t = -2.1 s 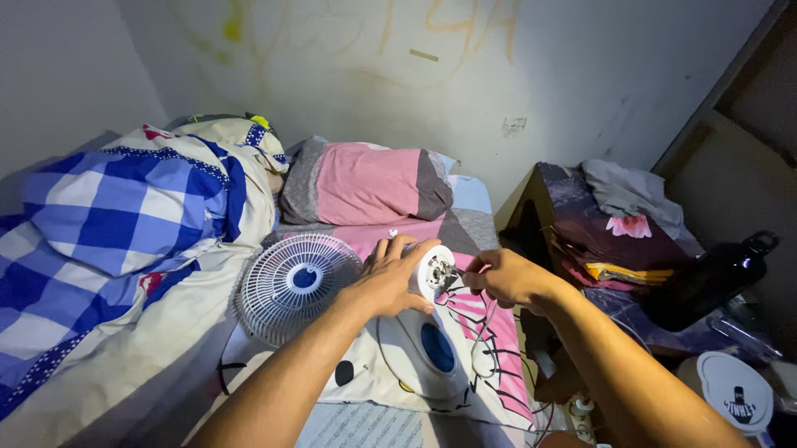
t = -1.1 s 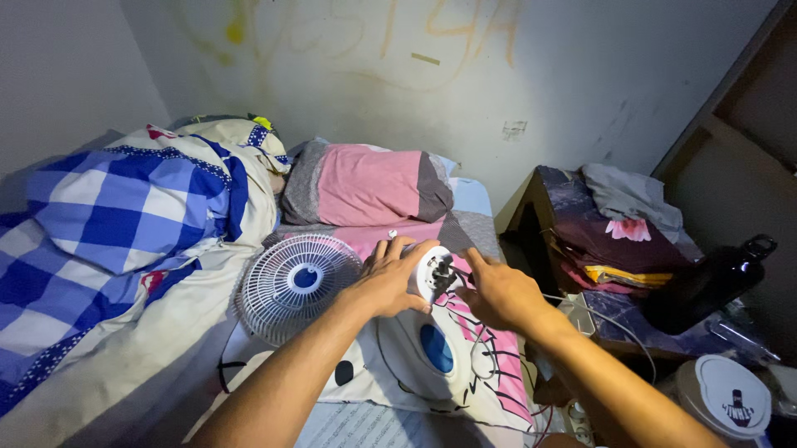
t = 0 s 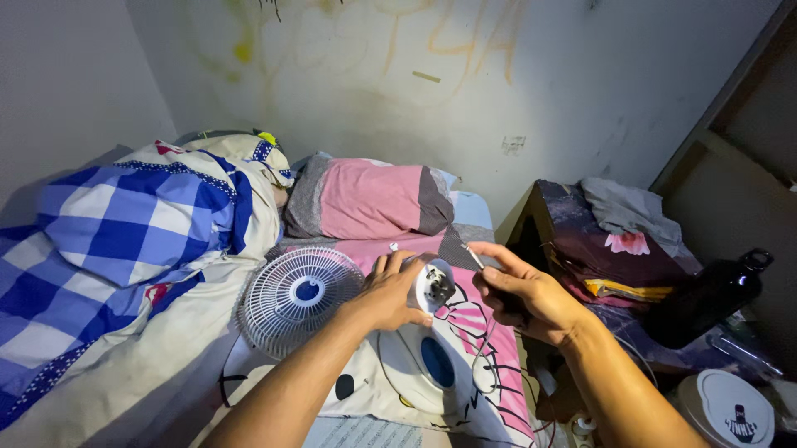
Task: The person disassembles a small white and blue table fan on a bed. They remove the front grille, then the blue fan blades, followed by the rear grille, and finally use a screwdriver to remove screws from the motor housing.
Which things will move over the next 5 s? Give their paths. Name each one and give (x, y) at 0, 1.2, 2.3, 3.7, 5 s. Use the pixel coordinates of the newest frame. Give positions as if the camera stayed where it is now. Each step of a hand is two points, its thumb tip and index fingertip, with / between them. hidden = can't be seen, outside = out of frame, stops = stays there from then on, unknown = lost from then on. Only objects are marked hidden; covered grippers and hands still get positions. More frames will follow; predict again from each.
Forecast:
white round motor cover: (435, 285) (426, 279) (429, 276) (410, 274) (426, 276)
screwdriver: (491, 276) (457, 307) (475, 273) (457, 282) hidden
left hand: (425, 329)/(431, 257) (396, 299)/(392, 297) (433, 306)/(380, 254) (401, 296)/(397, 248) (387, 299)/(399, 254)
right hand: (487, 274)/(470, 251) (445, 292)/(428, 278) (461, 280)/(455, 271) (452, 296)/(447, 288) (412, 304)/(440, 248)

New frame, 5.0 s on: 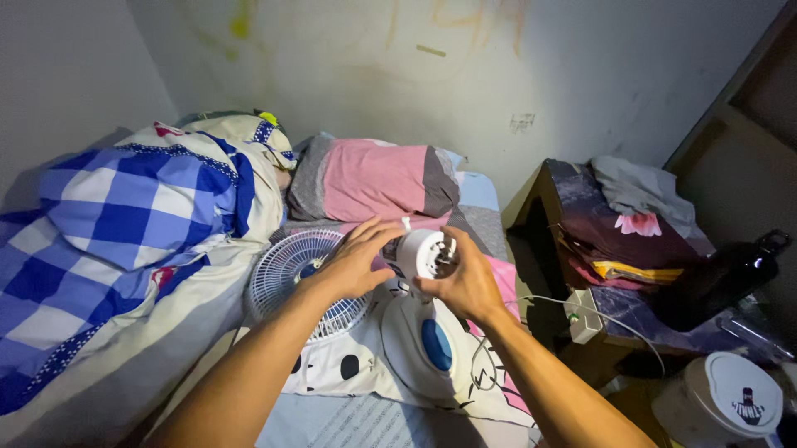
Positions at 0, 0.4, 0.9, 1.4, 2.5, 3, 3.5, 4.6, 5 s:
white and blue table fan body: (423, 319) (404, 323) (403, 325) (411, 326) (411, 331) (416, 334) stops
white round motor cover: (428, 255) (442, 258) (445, 252) (458, 251) (451, 253) (452, 251) (460, 254) stops
left hand: (389, 279)/(401, 233) (401, 301)/(416, 226) (430, 289)/(417, 230) (444, 289)/(433, 231) (440, 288)/(422, 238) (448, 288)/(424, 234) (454, 293)/(436, 238) (456, 300)/(437, 235) (443, 303)/(437, 236)
right hand: (414, 283)/(443, 226) (451, 290)/(452, 225) (452, 280)/(457, 226) (452, 283)/(469, 223) (452, 287)/(468, 225) (454, 286)/(468, 225) (463, 287)/(472, 229) (464, 283)/(476, 228) (469, 288)/(474, 225)

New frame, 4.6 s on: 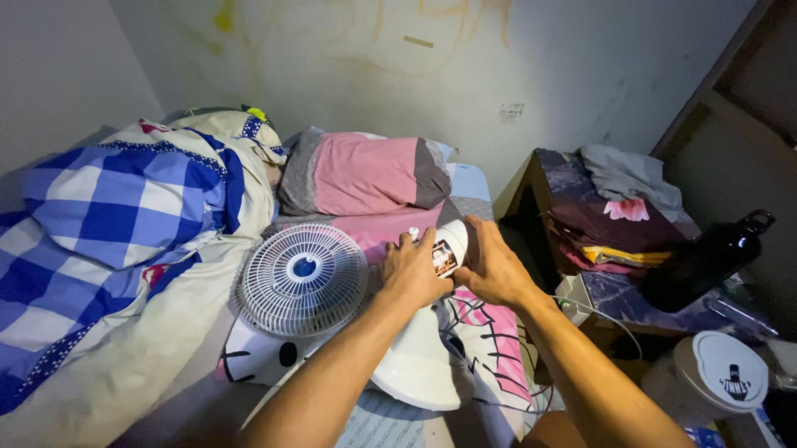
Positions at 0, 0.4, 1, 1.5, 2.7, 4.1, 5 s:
white and blue table fan body: (418, 331) (413, 328) (407, 325) (416, 306) (451, 315) (458, 312) (459, 312)
white round motor cover: (455, 240) (457, 244) (465, 261) (469, 244) (419, 242) stops
left hand: (450, 289)/(430, 226) (438, 293)/(430, 226) (424, 304)/(439, 238) (415, 262)/(411, 203) (424, 261)/(419, 207) (431, 274)/(429, 215) (434, 270)/(430, 217)
right hand: (458, 273)/(470, 217) (463, 277)/(467, 215) (472, 291)/(476, 217) (452, 262)/(483, 237) (467, 232)/(451, 242) (442, 278)/(467, 230) (444, 277)/(464, 231)

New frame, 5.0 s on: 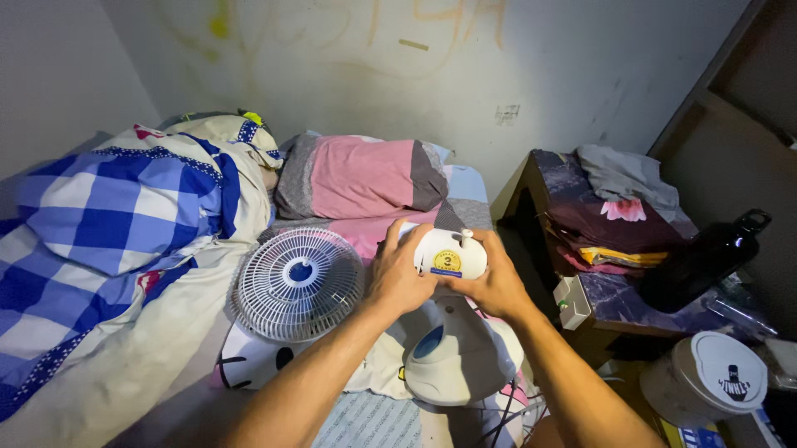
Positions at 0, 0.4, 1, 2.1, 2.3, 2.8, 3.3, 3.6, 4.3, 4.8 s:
white round motor cover: (412, 246) (419, 261) (415, 268) (385, 284) (405, 297) (439, 302) (443, 301) (433, 301) (435, 299) (416, 287)
left hand: (433, 277)/(429, 223) (422, 299)/(420, 231) (426, 299)/(435, 247) (392, 320)/(409, 242) (410, 340)/(431, 243) (428, 341)/(472, 258) (434, 338)/(468, 256) (424, 338)/(465, 255) (428, 338)/(466, 255) (419, 324)/(448, 248)
right hand: (443, 283)/(463, 237) (460, 302)/(472, 249) (462, 307)/(464, 249) (468, 287)/(463, 234) (471, 288)/(462, 239) (490, 247)/(480, 235) (492, 239)/(480, 233) stops

